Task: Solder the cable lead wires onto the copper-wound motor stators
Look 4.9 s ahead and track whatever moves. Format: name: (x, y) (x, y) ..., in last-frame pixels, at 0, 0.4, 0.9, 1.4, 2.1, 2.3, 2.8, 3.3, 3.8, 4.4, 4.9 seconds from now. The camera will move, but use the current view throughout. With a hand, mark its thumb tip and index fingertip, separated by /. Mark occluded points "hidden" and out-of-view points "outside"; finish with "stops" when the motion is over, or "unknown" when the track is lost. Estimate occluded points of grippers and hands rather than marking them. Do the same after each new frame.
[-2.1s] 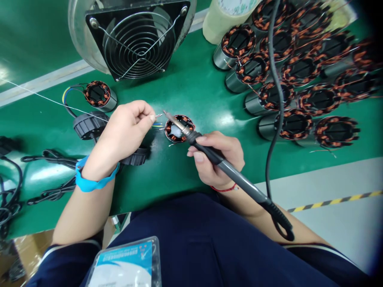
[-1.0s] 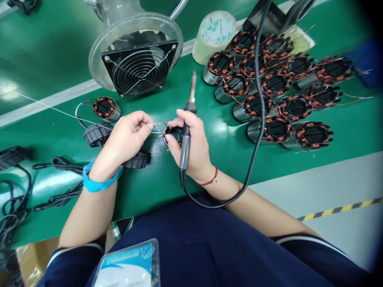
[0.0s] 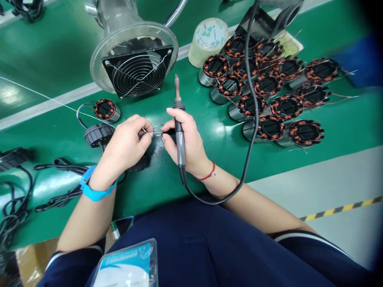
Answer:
soldering iron: (179, 128) (179, 128) (196, 143) (213, 169) (209, 168) (210, 168) (208, 169) (204, 155) (183, 142) (176, 139) (174, 139)
thin silver solder wire: (75, 111) (78, 114) (84, 118) (91, 122) (92, 123) (92, 122) (91, 123) (90, 123) (85, 122) (84, 122) (86, 114)
left hand: (150, 134)/(152, 136) (149, 135)/(149, 136) (151, 138)/(152, 139) (152, 138)/(152, 139) (152, 137)/(153, 138) (153, 137)/(153, 138) (152, 137)/(154, 137) (153, 137)/(154, 137) (152, 137)/(152, 138) (154, 138)/(154, 140) (157, 138)/(157, 142)
right hand: (164, 136)/(164, 114) (164, 133)/(162, 112) (178, 140)/(175, 116) (187, 164)/(191, 150) (186, 165)/(188, 150) (186, 165)/(188, 151) (185, 166)/(187, 151) (183, 150)/(183, 124) (169, 144)/(165, 127) (163, 140)/(160, 121) (162, 138)/(157, 120)

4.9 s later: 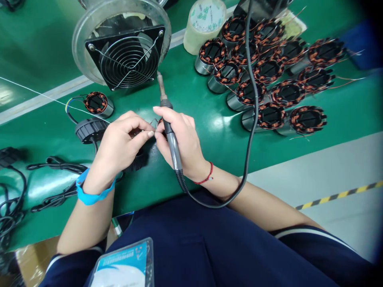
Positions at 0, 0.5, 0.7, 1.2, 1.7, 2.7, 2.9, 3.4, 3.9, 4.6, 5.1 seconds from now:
soldering iron: (169, 132) (184, 137) (175, 136) (187, 135) (210, 161) (206, 161) (208, 160) (202, 143) (186, 125) (174, 126) (173, 134)
copper-wound stator: (162, 128) (166, 129) (163, 129) (164, 123) (164, 123) (164, 123) (164, 123) (164, 123) (163, 122) (159, 125) (164, 135)
black cable with round end cap: (135, 160) (135, 160) (135, 161) (135, 159) (137, 159) (137, 159) (136, 159) (137, 159) (137, 158) (128, 159) (132, 169)
thin silver solder wire: (71, 107) (69, 110) (70, 113) (75, 114) (84, 118) (86, 117) (85, 117) (82, 116) (76, 116) (40, 106) (7, 103)
left hand: (151, 132)/(152, 135) (147, 133)/(150, 137) (146, 132)/(149, 135) (145, 131)/(148, 135) (145, 130)/(148, 132) (145, 130)/(148, 131) (145, 130)/(148, 131) (146, 129)/(149, 131) (146, 129)/(148, 131) (120, 117)/(113, 102) (146, 143)/(140, 148)
right hand: (157, 131)/(149, 111) (169, 139)/(158, 117) (163, 135)/(153, 120) (168, 134)/(160, 112) (184, 159)/(184, 145) (184, 159)/(184, 144) (184, 159)/(184, 144) (182, 143)/(181, 120) (168, 124)/(162, 109) (161, 133)/(154, 109) (162, 141)/(153, 120)

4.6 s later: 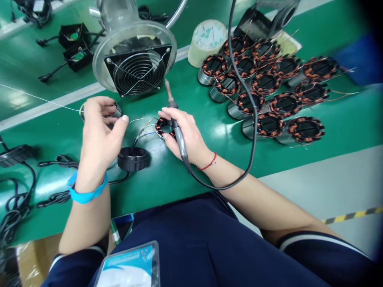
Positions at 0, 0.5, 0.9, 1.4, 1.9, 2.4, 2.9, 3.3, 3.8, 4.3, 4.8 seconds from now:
soldering iron: (177, 130) (177, 137) (174, 135) (177, 138) (181, 137) (191, 122) (194, 127) (194, 129) (172, 140) (186, 137) (193, 134)
copper-wound stator: (164, 128) (168, 138) (167, 146) (168, 145) (173, 146) (175, 145) (175, 145) (173, 144) (163, 145) (127, 135) (101, 70)
black cable with round end cap: (133, 159) (136, 166) (139, 164) (139, 163) (139, 167) (141, 163) (137, 165) (135, 165) (142, 174) (113, 146) (75, 67)
thin silver solder wire: (63, 107) (42, 102) (52, 103) (75, 97) (66, 105) (62, 101) (70, 103) (71, 102) (54, 103) outside outside
left hand: (129, 119)/(123, 106) (151, 143)/(145, 149) (166, 138)/(156, 140) (166, 134)/(160, 139) (164, 142)/(157, 145) (167, 139)/(159, 142) (161, 146)/(152, 150) (163, 144)/(153, 149) (157, 145)/(156, 156) (89, 125)/(83, 122) (72, 121)/(65, 127)
right hand: (165, 136)/(160, 113) (166, 143)/(159, 123) (172, 137)/(157, 119) (175, 135)/(161, 119) (179, 139)/(164, 121) (187, 123)/(173, 105) (189, 128)/(175, 111) (189, 129)/(174, 114) (163, 143)/(154, 131) (172, 136)/(167, 121) (178, 133)/(174, 118)

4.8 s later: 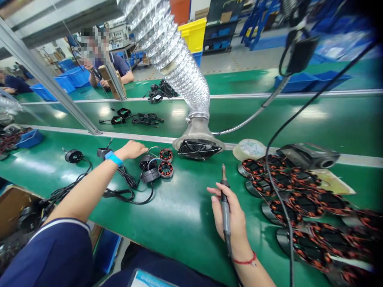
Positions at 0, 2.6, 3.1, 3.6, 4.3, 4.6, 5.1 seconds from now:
black cable with round end cap: (104, 152) (104, 152) (104, 152) (102, 157) (179, 198) (180, 194) (181, 190)
black cable with round end cap: (74, 156) (74, 156) (74, 156) (98, 162) (169, 221) (170, 224) (187, 221)
thin silver solder wire: (120, 128) (111, 158) (111, 158) (111, 158) (111, 158) (111, 158) (120, 147)
left hand: (148, 150)/(143, 150) (129, 119)/(129, 117) (86, 164)/(82, 163) (103, 160)/(102, 160) (156, 218)/(173, 201) (117, 189)/(128, 182) (116, 205)/(120, 201)

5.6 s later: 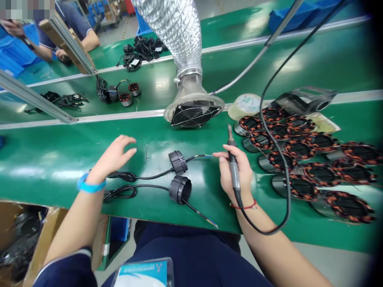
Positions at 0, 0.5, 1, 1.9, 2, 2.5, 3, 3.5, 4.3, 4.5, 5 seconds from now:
soldering iron: (233, 163) (259, 194) (303, 175) (227, 162) (223, 160) (212, 167) (217, 162) (223, 158) (248, 194) (245, 186) (238, 173)
black cable with round end cap: (178, 162) (178, 162) (178, 162) (178, 162) (178, 162) (178, 162) (178, 162) (178, 162) (184, 181) (185, 182) (187, 183)
copper-wound stator: hidden (319, 157) (292, 156) (208, 159) (208, 159) (204, 163) (208, 161) (210, 158) (212, 156) stops
thin silver solder wire: (106, 120) (112, 109) (132, 128) (129, 123) (129, 121) (139, 122) (141, 126) (144, 124) (152, 128) (153, 126) (155, 127)
left hand: (135, 148)/(135, 143) (140, 102)/(140, 109) (185, 138)/(181, 142) (195, 145)/(188, 154) (197, 147)/(191, 154) (198, 151)/(194, 156) (204, 154)/(195, 162) (199, 166)/(194, 170) (200, 162)/(195, 172) (203, 164)/(197, 174) (210, 170)/(197, 179)
right hand: (220, 158)/(222, 147) (245, 180)/(239, 166) (285, 175)/(288, 164) (212, 166)/(210, 151) (206, 168)/(210, 149) (198, 174)/(199, 155) (201, 170)/(205, 151) (203, 168)/(210, 147) (225, 194)/(233, 175) (222, 184)/(232, 170) (215, 172)/(227, 158)

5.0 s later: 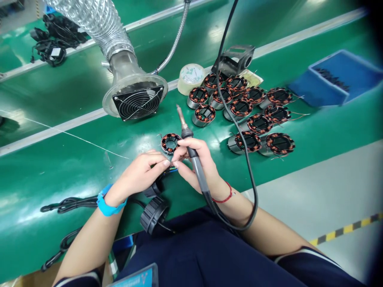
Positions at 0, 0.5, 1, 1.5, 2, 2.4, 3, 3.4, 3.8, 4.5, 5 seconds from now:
soldering iron: (194, 157) (190, 147) (197, 147) (205, 155) (201, 156) (199, 155) (195, 158) (172, 143) (170, 147) (175, 147) (174, 146)
black cable with round end cap: (153, 186) (146, 174) stops
copper-wound stator: (171, 144) (169, 144) (164, 144) (164, 144) (164, 144) (164, 144) (164, 144) (162, 145) (162, 148) stops
thin silver solder wire: (84, 140) (79, 138) (78, 140) (85, 144) (86, 146) (89, 146) (87, 147) (84, 147) (81, 147) (81, 140) (83, 135)
left hand: (171, 162)/(162, 175) (155, 153)/(153, 157) (148, 150)/(149, 151) (150, 147)/(150, 150) (152, 147)/(151, 152) (152, 147)/(151, 151) (152, 147)/(151, 151) (151, 146)/(150, 151) (150, 147)/(149, 150) (156, 150)/(150, 157) (153, 153)/(151, 157)
right hand: (175, 163)/(178, 146) (174, 152)/(174, 134) (180, 144)/(177, 127) (184, 154)/(180, 145) (183, 156)/(178, 145) (184, 156)/(179, 145) (179, 158)/(176, 143) (160, 150)/(156, 135) (157, 150)/(156, 136) (157, 149)/(160, 128) (160, 149)/(160, 132)

